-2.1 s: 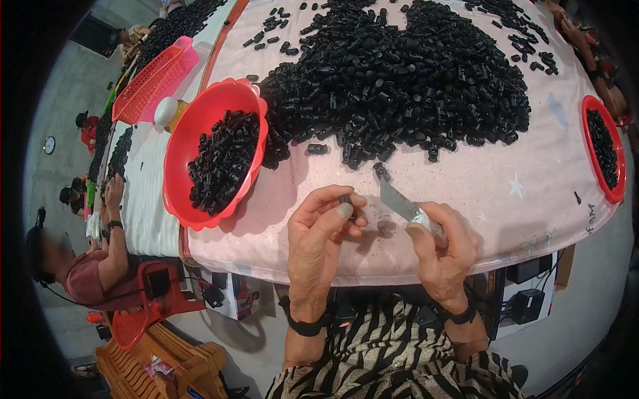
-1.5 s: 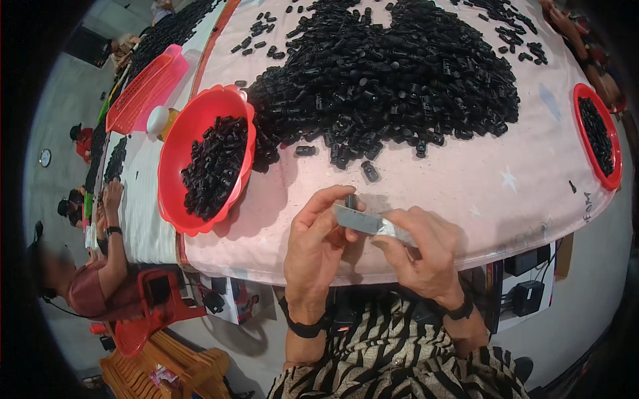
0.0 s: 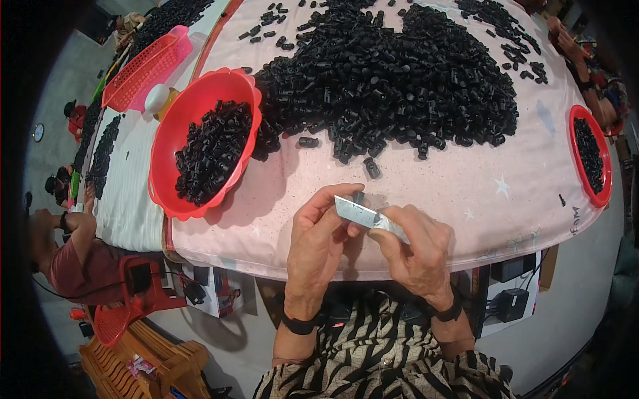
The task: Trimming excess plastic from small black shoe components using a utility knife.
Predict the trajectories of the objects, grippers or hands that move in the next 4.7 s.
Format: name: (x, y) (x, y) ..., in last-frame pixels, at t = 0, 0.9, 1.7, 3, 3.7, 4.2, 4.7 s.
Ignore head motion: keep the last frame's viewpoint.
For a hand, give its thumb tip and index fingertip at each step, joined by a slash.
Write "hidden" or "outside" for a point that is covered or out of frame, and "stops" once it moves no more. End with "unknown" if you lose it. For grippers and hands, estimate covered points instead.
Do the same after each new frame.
utility knife with taped handle: (373, 219) (401, 208) (435, 192) (432, 196) (434, 196) (424, 198) (365, 222)
small black plastic shoe component: (372, 168) (372, 168) (372, 168) (375, 166) (351, 201) (349, 201) (347, 198)
left hand: (345, 204)/(356, 188) (347, 204)/(357, 187) (354, 208)/(358, 195) (374, 174)/(367, 160) (342, 208)/(347, 182) (340, 200)/(351, 181) (332, 202)/(345, 183)
right hand: (376, 230)/(386, 212) (399, 217)/(410, 201) (435, 204)/(442, 194) (428, 208)/(441, 193) (431, 205)/(441, 194) (421, 210)/(431, 198) (369, 234)/(381, 214)

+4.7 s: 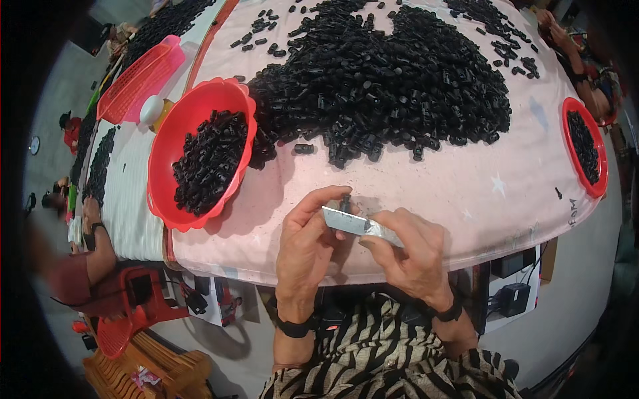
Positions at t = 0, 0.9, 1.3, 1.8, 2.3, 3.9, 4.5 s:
utility knife with taped handle: (364, 226) (363, 223) (361, 225) (394, 209) (391, 210) (401, 212) (424, 200)
small black plastic shoe component: (345, 203) (351, 208) (350, 205) (344, 205) (345, 206) (334, 211) hidden
left hand: (331, 207)/(343, 188) (336, 213)/(346, 194) (332, 211)/(343, 191) (330, 205)/(341, 185) (335, 212)/(341, 188) (328, 214)/(338, 199) (191, 169)/(187, 158)
right hand: (369, 238)/(380, 218) (367, 234)/(380, 216) (364, 237)/(378, 216) (391, 220)/(401, 203) (390, 221)/(400, 204) (399, 223)/(409, 207) (422, 210)/(433, 199)

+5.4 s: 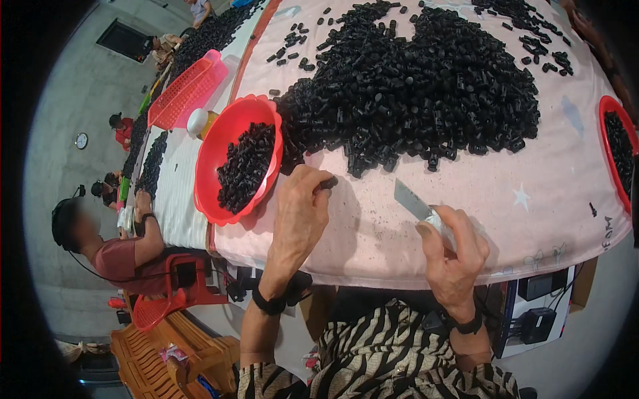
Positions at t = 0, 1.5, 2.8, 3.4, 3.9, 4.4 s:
utility knife with taped handle: (425, 212) (432, 213) (410, 210) (409, 213) (384, 232) (384, 231)
small black plastic shoe component: (327, 183) (366, 203) (353, 206) (359, 208) (361, 209) (365, 210)
left hand: (322, 189)/(327, 176) (365, 205)/(371, 190) (351, 210)/(356, 189) (350, 203)/(362, 190) (346, 207)/(362, 192) (351, 208)/(367, 195)
right hand: (423, 224)/(437, 211) (428, 224)/(439, 213) (409, 222)/(421, 208) (406, 225)/(418, 211) (385, 244)/(397, 226) (385, 243)/(397, 226)

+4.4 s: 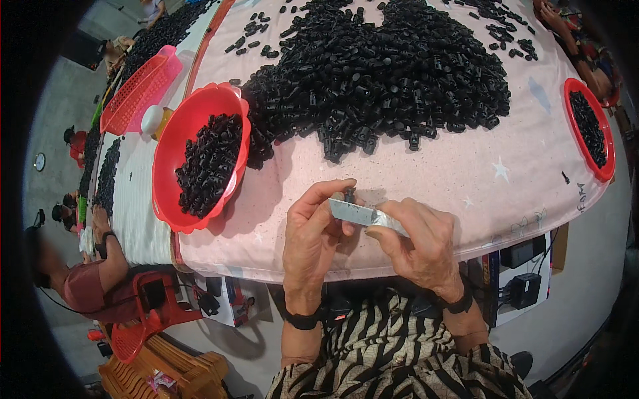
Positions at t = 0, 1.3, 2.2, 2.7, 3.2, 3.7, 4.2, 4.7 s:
utility knife with taped handle: (371, 216) (425, 185) stops
small black plastic shoe component: hidden hidden hidden (328, 154) (322, 181) (336, 193) stops
left hand: (333, 196)/(348, 181) (347, 210)/(350, 185) (189, 185)/(175, 170) (344, 164)/(343, 142) (328, 190)/(319, 165) (342, 209)/(332, 178) (344, 207)/(336, 181) (333, 195)/(338, 184)
right hand: (374, 229)/(385, 209) (422, 196)/(434, 184) (417, 198)/(431, 184) stops

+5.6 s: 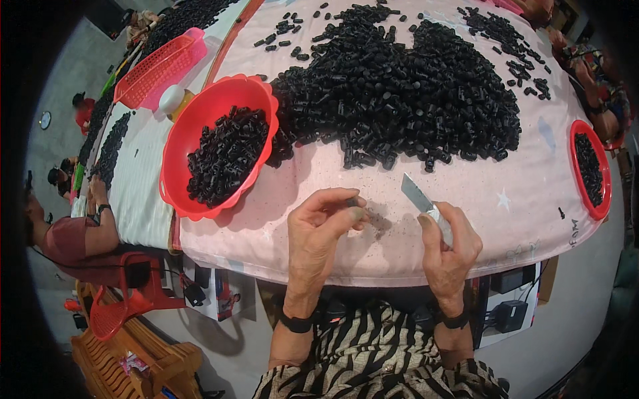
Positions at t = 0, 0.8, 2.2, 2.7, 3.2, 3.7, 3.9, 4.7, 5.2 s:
utility knife with taped handle: (428, 208) (426, 208) (389, 226) (380, 227) (378, 228) (377, 231) (377, 230) (440, 205) (432, 209)
left hand: (352, 211)/(354, 193) (337, 204)/(343, 180) (343, 205)/(355, 187) (344, 210)/(359, 192) (344, 208)/(361, 195) (343, 212)/(360, 196) (343, 212)/(360, 196) (345, 211)/(357, 193) (354, 216)/(362, 196)
right hand: (425, 217)/(436, 208) (422, 218)/(435, 207) (392, 236)/(406, 220) (381, 240)/(394, 222) (380, 239)/(392, 222) (379, 242)/(391, 222) (378, 242)/(391, 222) (433, 217)/(442, 208) (427, 218)/(436, 208)

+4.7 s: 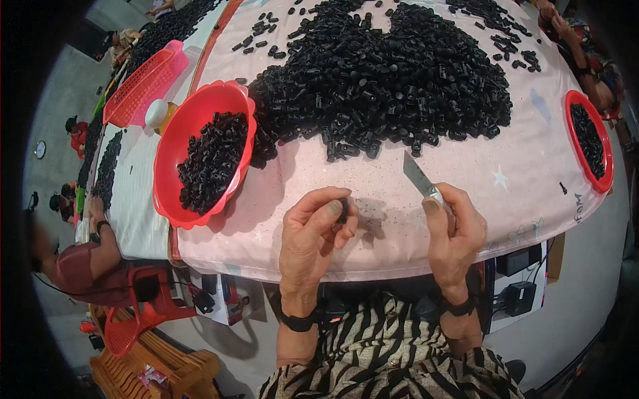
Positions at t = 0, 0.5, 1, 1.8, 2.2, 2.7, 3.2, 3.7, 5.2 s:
utility knife with taped handle: (429, 191) (421, 195) (368, 226) (369, 224) (371, 224) (372, 224) (415, 203) (421, 200) (412, 201)
small black plastic shoe component: (341, 209) (346, 204) (344, 202) (350, 205) (351, 205) (354, 205) (353, 208) (356, 209) hidden
left hand: (331, 205)/(342, 186) (340, 210)/(348, 189) (327, 205)/(341, 185) (334, 207)/(349, 188) (336, 207)/(354, 192) (338, 206)/(355, 190) (340, 208)/(353, 190) (353, 222)/(358, 194) (335, 172)/(331, 146)
right hand: (423, 203)/(432, 193) (417, 204)/(426, 193) (370, 236)/(381, 215) (369, 236)/(380, 216) (370, 235)/(380, 218) (372, 233)/(381, 218) (407, 217)/(419, 199) (414, 211)/(425, 196) (406, 211)/(420, 198)

